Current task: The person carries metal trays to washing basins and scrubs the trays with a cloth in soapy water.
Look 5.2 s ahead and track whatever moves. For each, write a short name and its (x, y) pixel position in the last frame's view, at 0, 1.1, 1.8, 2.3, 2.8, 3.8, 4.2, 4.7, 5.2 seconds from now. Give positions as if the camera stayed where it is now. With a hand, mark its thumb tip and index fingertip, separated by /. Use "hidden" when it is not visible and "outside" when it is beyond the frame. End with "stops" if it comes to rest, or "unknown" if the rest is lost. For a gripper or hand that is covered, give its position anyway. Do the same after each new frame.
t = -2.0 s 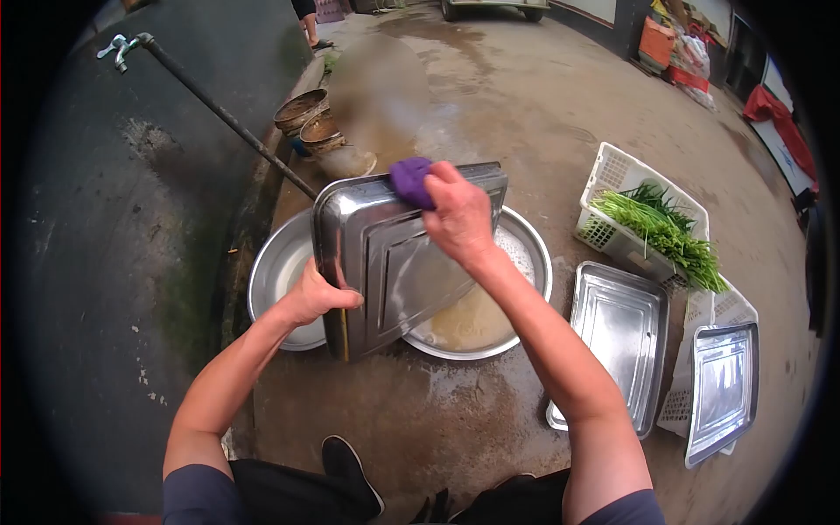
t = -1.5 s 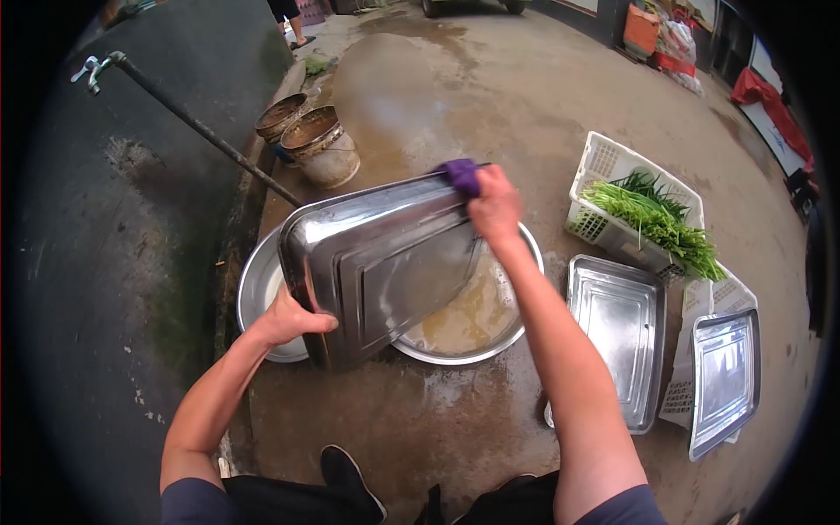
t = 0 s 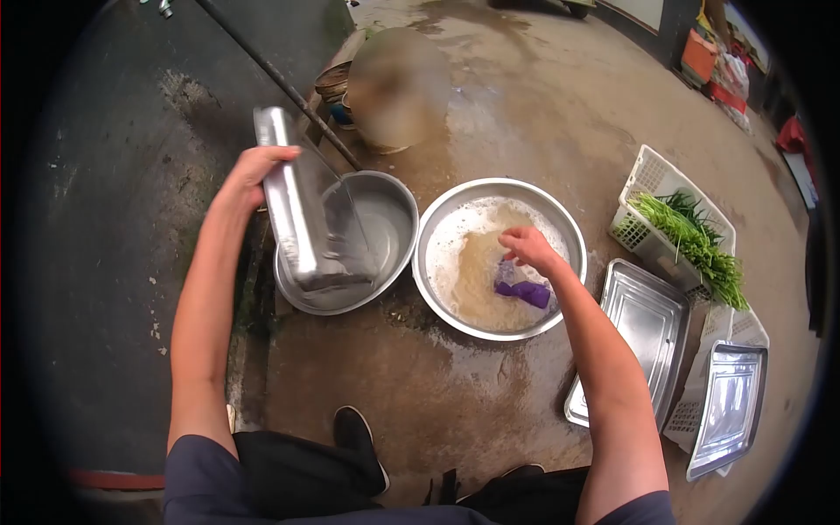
rectangular steel tray: (312, 217) (373, 228) (377, 233) (410, 226) (354, 175) (699, 327) (740, 398) (738, 407) (739, 395)
left hand: (294, 148)/(296, 150) (278, 257)/(274, 265) (305, 270)/(304, 259) (337, 275)/(333, 270) (351, 254)/(354, 258) (465, 244)/(466, 237) (467, 269)/(469, 265) (455, 283)/(455, 283) (451, 287)/(451, 287)
right hand: (500, 239)/(502, 240) (449, 261)/(446, 250) (468, 264)/(464, 255) (491, 235)/(489, 234) (425, 204)/(423, 185) (675, 448)/(684, 433) (689, 447)/(694, 434) (719, 415)/(711, 404) (712, 400)/(706, 389)

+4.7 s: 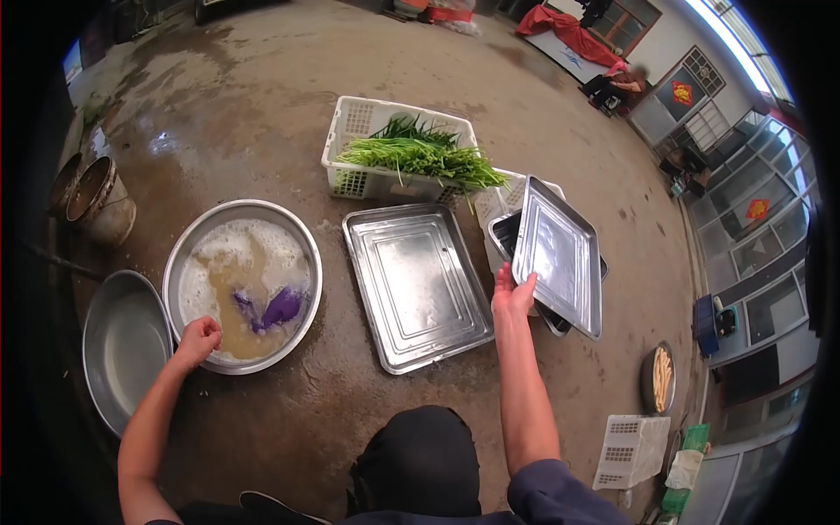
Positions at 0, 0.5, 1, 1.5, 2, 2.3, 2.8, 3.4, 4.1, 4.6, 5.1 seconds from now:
purple cloth: (276, 310) (276, 310) (276, 310) (276, 310) (276, 310) (276, 310) (276, 310) (276, 310) (276, 310) (255, 296) (167, 194)
rectangular steel tray: (416, 285) (416, 285) (416, 285) (405, 284) (393, 286) (393, 292) (388, 296) (280, 290) (161, 236) (176, 253) (172, 255)
left hand: (217, 335)/(217, 335) (217, 340)/(217, 340) (219, 341)/(219, 341) (224, 340)/(224, 338) (224, 338)/(224, 337) (221, 340)/(220, 340) (227, 336)/(225, 337) (190, 251)/(203, 245) (76, 249)/(81, 215) (113, 247)/(123, 216) (119, 256)/(131, 214)
right hand: (540, 277)/(524, 273) (524, 269)/(510, 265) (529, 266)/(506, 264) (448, 343)/(454, 353) (451, 346)/(454, 351) (460, 346)/(463, 352) (480, 334)/(483, 339) (420, 329)/(422, 325) (262, 299)/(267, 281) (261, 273)/(257, 276) (164, 191)/(170, 176)

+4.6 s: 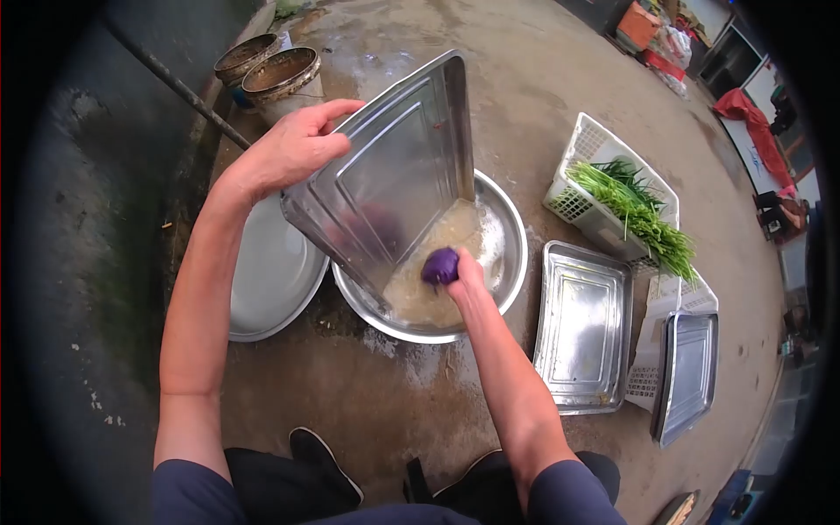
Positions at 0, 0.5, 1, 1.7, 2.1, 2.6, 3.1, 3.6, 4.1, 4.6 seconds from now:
purple cloth: (441, 266) (432, 125) (430, 232) (406, 243) (388, 278) (381, 232) (387, 292) (370, 228) (406, 284) (430, 180)
rectangular steel tray: (391, 186) (388, 183) (388, 177) (379, 174) (378, 174) (386, 171) (385, 177) (378, 176) stops
left hand: (340, 147)/(361, 118) (354, 164)/(382, 122) (363, 156)/(381, 117) (342, 157)/(359, 116) (342, 160)/(360, 118) (356, 168)/(371, 125) (353, 161)/(366, 123) (338, 147)/(345, 118) (346, 153)/(350, 120) (365, 159)/(369, 124)
right hand: (458, 247)/(450, 248) (423, 119)/(434, 107) (426, 228)/(438, 223) (392, 238)/(399, 227) (385, 263)/(385, 264) (361, 250)/(360, 238) (383, 274)/(382, 274) (327, 266)/(339, 245) (410, 267)/(411, 271) (404, 182)/(420, 164)

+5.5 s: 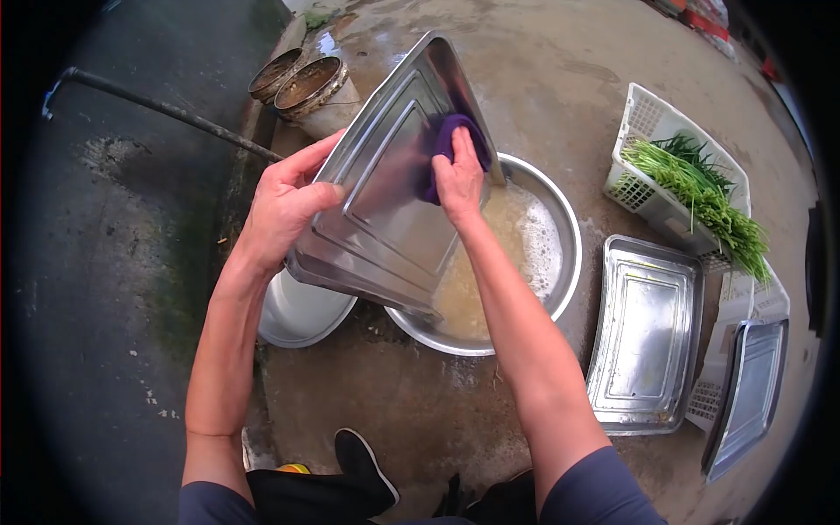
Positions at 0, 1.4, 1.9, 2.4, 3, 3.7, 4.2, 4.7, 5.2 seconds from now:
purple cloth: (454, 151) (423, 308) (304, 275) (437, 313) (345, 246) (358, 276) (433, 299) (437, 304) (458, 294)
rectangular steel tray: (392, 184) (376, 203) (375, 196) (375, 200) (380, 192) (377, 191) (381, 197) (395, 161) (392, 223)
left hand: (336, 192)/(355, 136) (316, 199)/(332, 148) (306, 174)/(325, 155) (304, 172)/(322, 153) (306, 183)/(322, 160) (305, 173)/(321, 151) (300, 161)/(316, 151) (386, 276)/(403, 272) (345, 300)/(347, 288)
right hand: (440, 156)/(457, 125) (410, 299)/(415, 299) (304, 300)/(306, 277) (431, 322)/(436, 306) (338, 249)/(351, 231) (348, 278)/(351, 263) (425, 314)/(431, 302) (375, 297)/(381, 283) (461, 305)/(465, 298)

